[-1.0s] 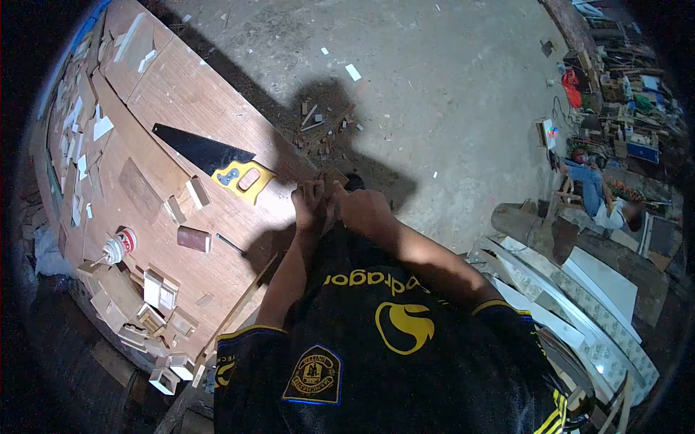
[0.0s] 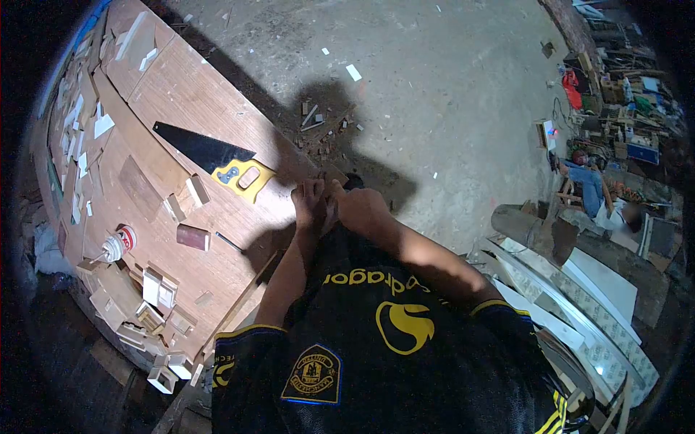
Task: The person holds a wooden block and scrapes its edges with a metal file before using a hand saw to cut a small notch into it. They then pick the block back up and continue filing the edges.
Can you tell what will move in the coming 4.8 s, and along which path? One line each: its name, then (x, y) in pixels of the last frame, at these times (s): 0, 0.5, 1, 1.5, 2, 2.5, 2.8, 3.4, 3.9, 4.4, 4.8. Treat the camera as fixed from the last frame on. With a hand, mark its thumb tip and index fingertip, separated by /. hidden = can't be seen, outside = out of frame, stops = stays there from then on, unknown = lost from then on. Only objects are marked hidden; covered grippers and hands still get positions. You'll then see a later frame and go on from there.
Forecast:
thin wooden block: (318, 178) (318, 177) (319, 178) (315, 180) (315, 178) (315, 178) (316, 179) (315, 178) (316, 178) (314, 180) (294, 177)
left hand: (330, 196)/(322, 180) (327, 193)/(321, 181) (333, 194)/(326, 177) (331, 197)/(324, 183) (329, 192)/(322, 180) (327, 192)/(323, 180) (329, 192)/(323, 179) (336, 192)/(322, 175) (333, 194)/(323, 176) (331, 194)/(325, 176) (314, 169)/(305, 161)
right hand: (336, 203)/(342, 185) (339, 201)/(340, 189) (339, 204)/(346, 195) (337, 207)/(346, 203) (334, 199)/(342, 196) (337, 204)/(347, 203) (338, 202)/(346, 201) (350, 196)/(359, 195) (339, 198)/(346, 195) stops

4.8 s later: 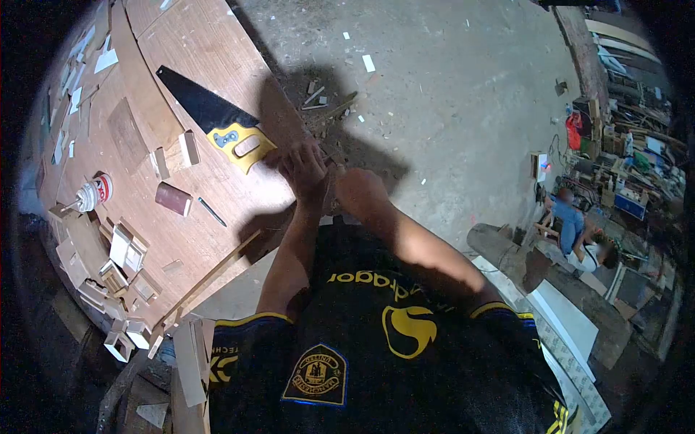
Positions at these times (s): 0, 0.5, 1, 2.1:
thin wooden block: (295, 155) (279, 153) (274, 142) (274, 138)
left hand: (318, 152)/(311, 141) (308, 140)/(301, 132) stops

